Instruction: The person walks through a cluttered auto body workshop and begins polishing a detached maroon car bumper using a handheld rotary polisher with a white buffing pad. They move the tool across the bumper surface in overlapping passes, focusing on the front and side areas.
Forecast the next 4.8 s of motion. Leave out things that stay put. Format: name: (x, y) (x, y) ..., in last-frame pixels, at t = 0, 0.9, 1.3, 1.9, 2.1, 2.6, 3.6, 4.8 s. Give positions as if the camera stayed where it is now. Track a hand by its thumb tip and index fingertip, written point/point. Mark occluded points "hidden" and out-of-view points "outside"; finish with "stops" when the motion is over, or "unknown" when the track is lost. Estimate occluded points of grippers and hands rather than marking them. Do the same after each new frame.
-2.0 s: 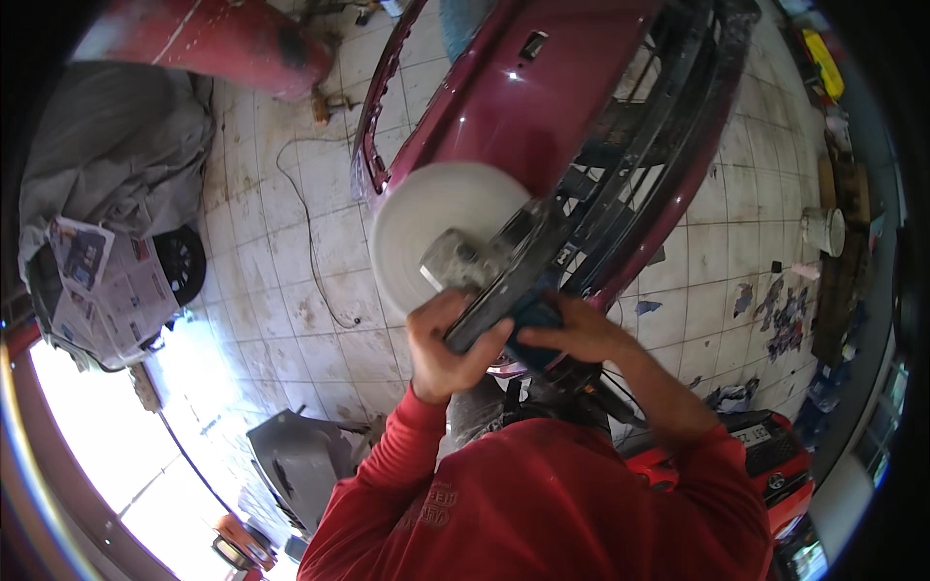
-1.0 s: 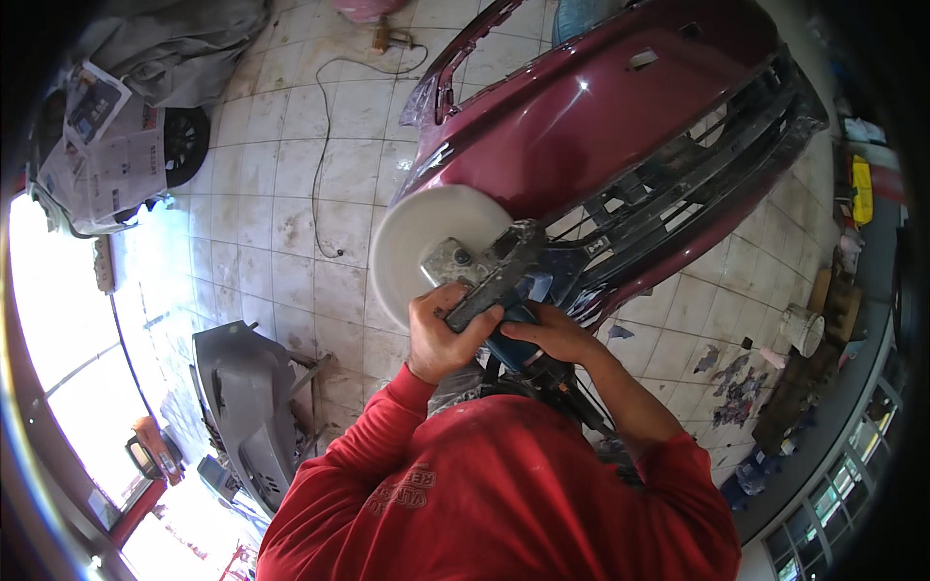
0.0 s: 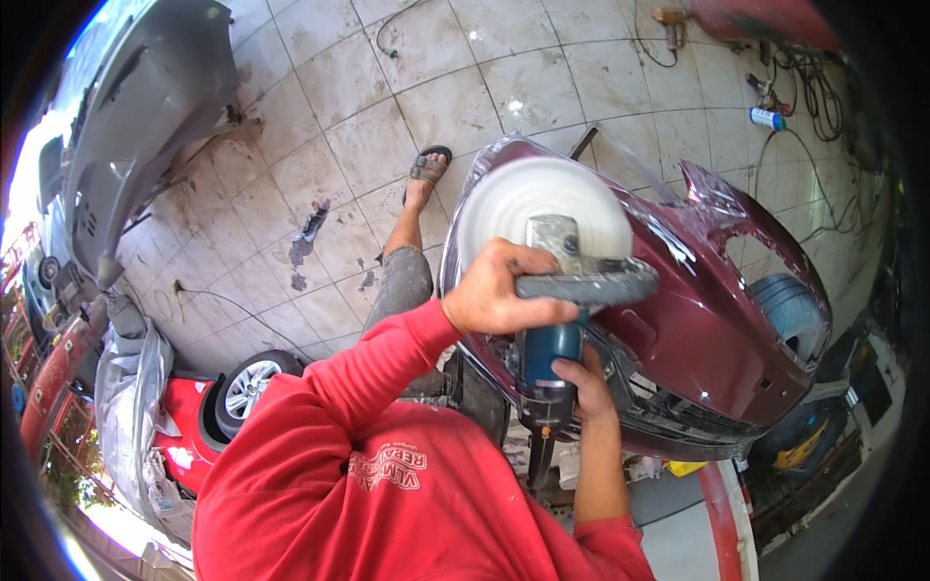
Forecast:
teal rotary polisher with white buffing pad: (552, 283) (507, 198) (474, 193) (431, 194) (435, 183) (474, 213) (502, 235) (576, 289)
left hand: (563, 312)/(545, 296) (497, 151)/(495, 157) (456, 143)/(458, 153) (416, 156)/(416, 167) (423, 137)/(427, 145) (462, 178)/(458, 185) (518, 207)/(510, 186) (593, 310)/(592, 284)
right hand: (553, 365)/(547, 333) (519, 223)/(507, 237) (481, 206)/(474, 222) (437, 211)/(431, 233) (440, 194)/(433, 215) (483, 250)/(470, 260) (518, 274)/(496, 283) (573, 353)/(556, 328)

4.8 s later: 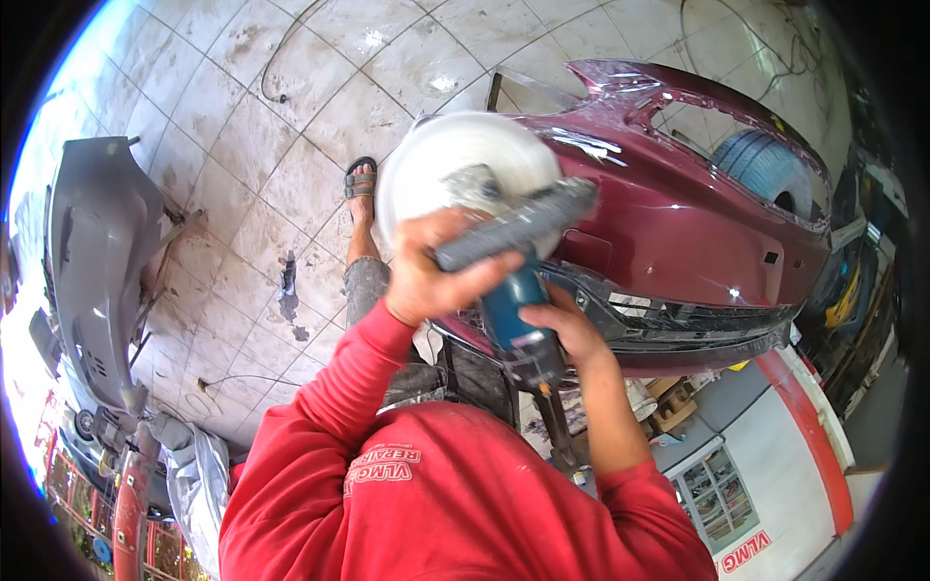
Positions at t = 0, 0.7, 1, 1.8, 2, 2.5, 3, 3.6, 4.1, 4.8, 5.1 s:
teal rotary polisher with white buffing pad: (494, 247) (467, 234) (422, 223) (471, 241) (415, 230) (618, 302) (555, 254) (590, 293) (712, 333) (513, 335) (391, 357)
left hand: (508, 264)/(496, 237) (464, 255)/(454, 227) (404, 212)/(400, 198) (472, 257)/(460, 233) (399, 216)/(394, 202) (655, 345)/(657, 308) (573, 298)/(565, 254) (607, 337)/(597, 317) (733, 369)/(737, 354) (518, 381)/(508, 357) (363, 418)/(351, 381)
right hand: (523, 310)/(506, 289) (491, 299)/(483, 277) (444, 264)/(437, 259) (499, 306)/(490, 286) (437, 275)/(433, 269) (617, 372)/(601, 335) (571, 332)/(555, 296) (572, 360)/(553, 318) (680, 363)/(645, 326) (510, 394)/(468, 341) (397, 417)/(390, 356)

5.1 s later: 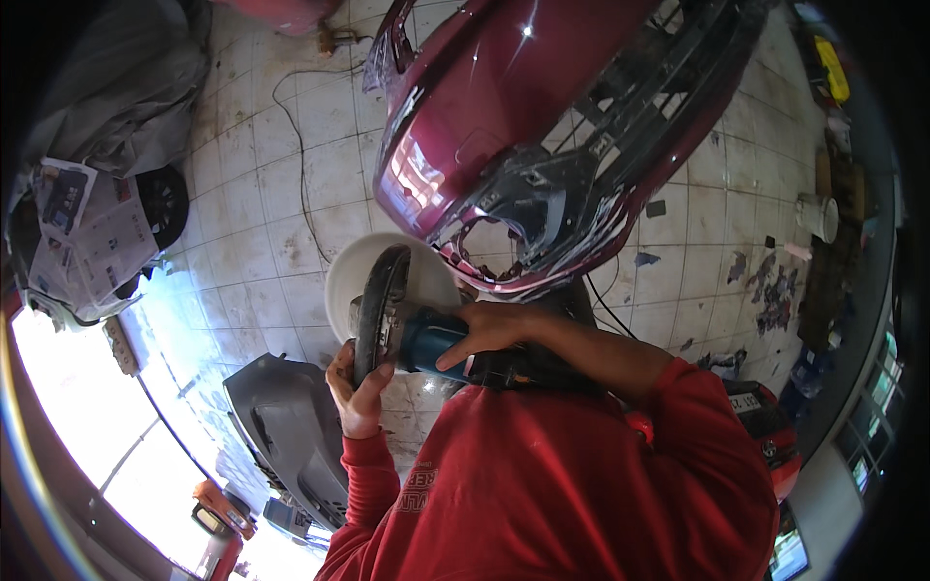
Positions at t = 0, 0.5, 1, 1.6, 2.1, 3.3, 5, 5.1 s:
teal rotary polisher with white buffing pad: (407, 327) (366, 395) (414, 373) (402, 328) (413, 292) (426, 273) (411, 256) (413, 261)
maroon car bumper: (552, 116) (552, 116) (552, 116) (552, 116) (552, 116) (577, 83) (604, 94) (606, 95)
left hand: (386, 367)/(377, 351) (376, 435)/(367, 434) (428, 402)/(419, 397) (407, 354)/(398, 351) (419, 304)/(413, 299) (443, 295)/(439, 286) (425, 278)/(424, 268) (427, 283)/(426, 275)
right hand: (444, 367)/(447, 336) (415, 431)/(414, 385) (460, 416)/(466, 364) (441, 375)/(452, 331) (566, 279)/(562, 251) (555, 270)/(548, 234) (563, 276)/(555, 244) (563, 276)/(556, 243)

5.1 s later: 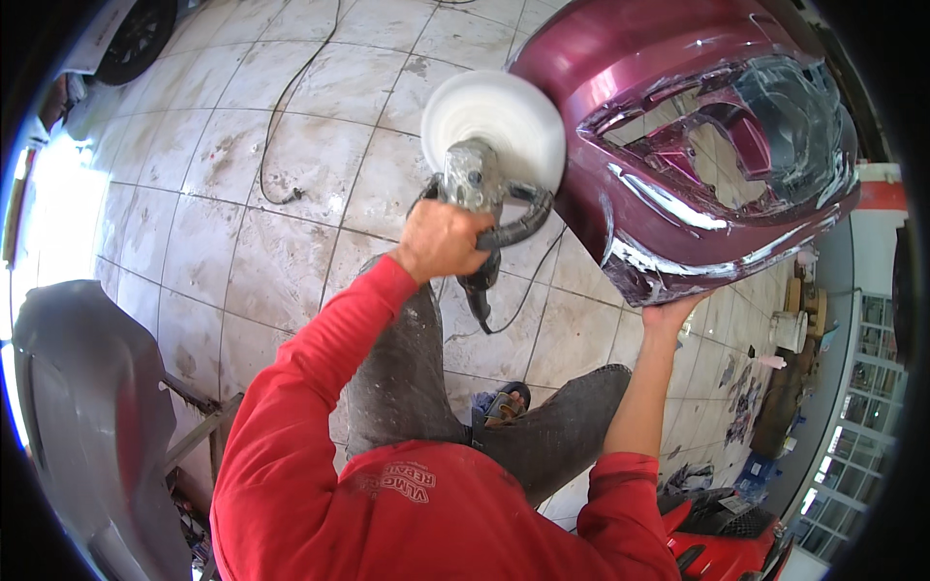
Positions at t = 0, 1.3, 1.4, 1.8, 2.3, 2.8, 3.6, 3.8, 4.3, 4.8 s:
teal rotary polisher with white buffing pad: (480, 186) (580, 271) (563, 266) (608, 281) (555, 291) (538, 280) (459, 198) (474, 208) (541, 292) (518, 231)
maroon car bumper: (690, 145) (664, 139) (663, 132) (674, 131) (641, 143) (666, 139) (672, 121) (676, 123) (672, 131) (672, 139)
left hand: (483, 242)/(489, 224) (568, 335)/(570, 318) (554, 325)/(555, 307) (594, 361)/(598, 350) (556, 358)/(556, 350) (540, 339)/(537, 321) (475, 226)/(470, 210) (484, 248)/(481, 228) (532, 361)/(534, 343) (509, 297)/(510, 273)
right hand: (722, 280)/(691, 246) (688, 247)/(654, 224) (688, 247)/(652, 223) (682, 245)/(650, 227) (689, 247)/(653, 225) (703, 257)/(672, 227) (715, 267)/(688, 228) (714, 266)/(688, 228) (712, 266)/(683, 228) (691, 253)/(662, 233)

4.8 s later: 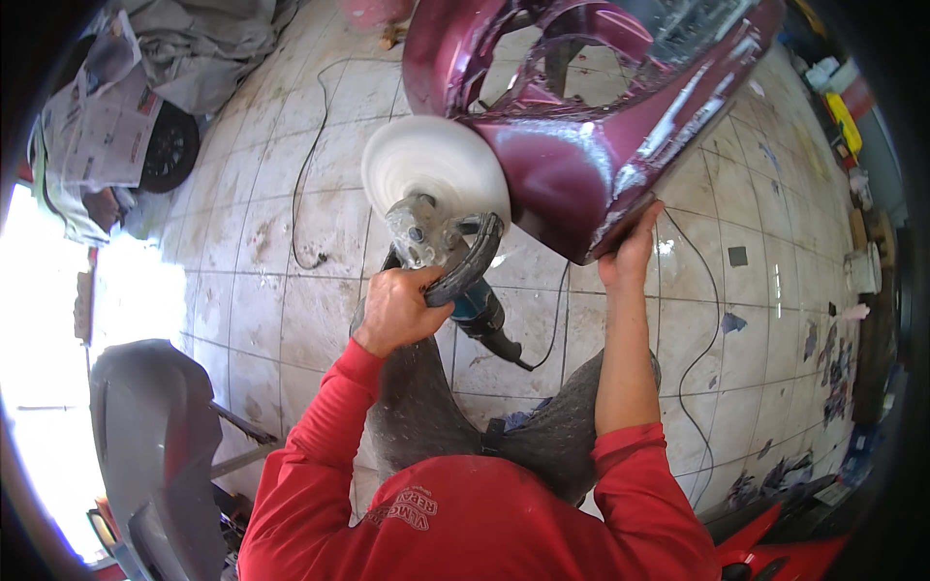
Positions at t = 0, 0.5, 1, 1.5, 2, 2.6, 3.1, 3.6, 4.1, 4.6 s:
teal rotary polisher with white buffing pad: (439, 240) (515, 241) (491, 278) (519, 282) (506, 297) (470, 245) (530, 233) (452, 245) (491, 229) (444, 224)
maroon car bumper: (596, 94) (616, 61) (579, 95) (583, 87) (571, 97) (583, 91) (612, 56) (575, 96) (604, 87) (588, 105)
left hand: (447, 302)/(444, 279) (517, 350)/(509, 335) (500, 354)/(494, 330) (542, 375)/(534, 362) (525, 371)/(519, 346) (482, 311)/(475, 289) (525, 335)/(520, 316) (461, 286)/(453, 268) (495, 311)/(493, 288) (450, 257)/(444, 243)
right hand: (665, 203)/(627, 196) (638, 200)/(610, 187) (638, 197)/(606, 190) (638, 196)/(603, 191) (637, 196)/(606, 188) (641, 196)/(611, 184) (634, 197)/(606, 186) (647, 200)/(617, 187) (651, 204)/(621, 193) (659, 204)/(630, 194)

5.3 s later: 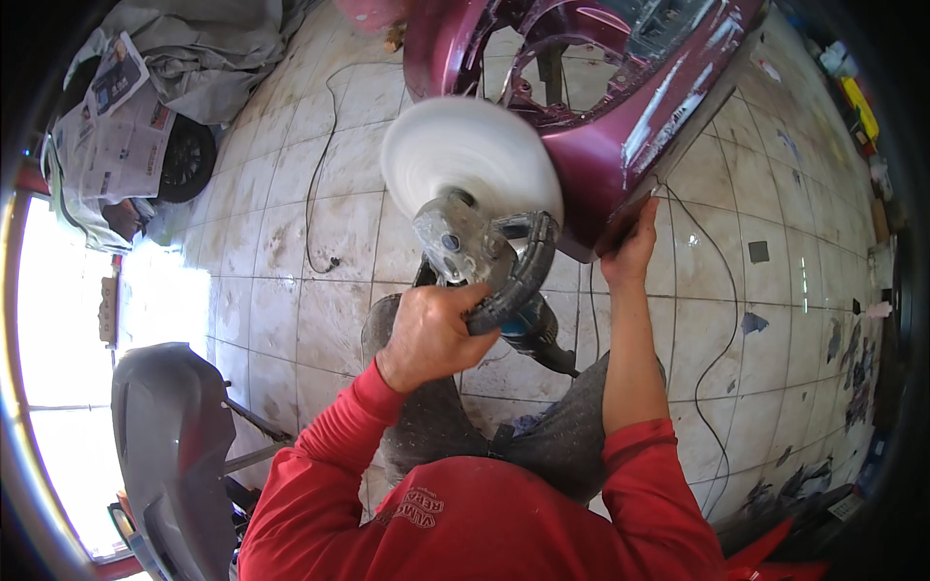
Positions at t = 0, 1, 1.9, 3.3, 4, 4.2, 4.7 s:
teal rotary polisher with white buffing pad: (477, 244) (665, 153) (477, 254) (465, 265) (457, 271) (442, 261) (414, 223)
maroon car bumper: (589, 87) (689, 62) (580, 88) (581, 91) (591, 75) (587, 64) (609, 76)
left hand: (487, 323)/(482, 305) (644, 237)/(655, 192) (487, 328)/(481, 302) (496, 320)/(492, 301) (472, 323)/(471, 300) (455, 316)/(453, 296) (427, 277)/(430, 251)
right hand: (654, 199)/(624, 190) (619, 188)/(598, 185) (638, 194)/(611, 191) (675, 204)/(640, 173) (669, 217)/(639, 192) (653, 234)/(625, 208) (584, 238)/(563, 213)

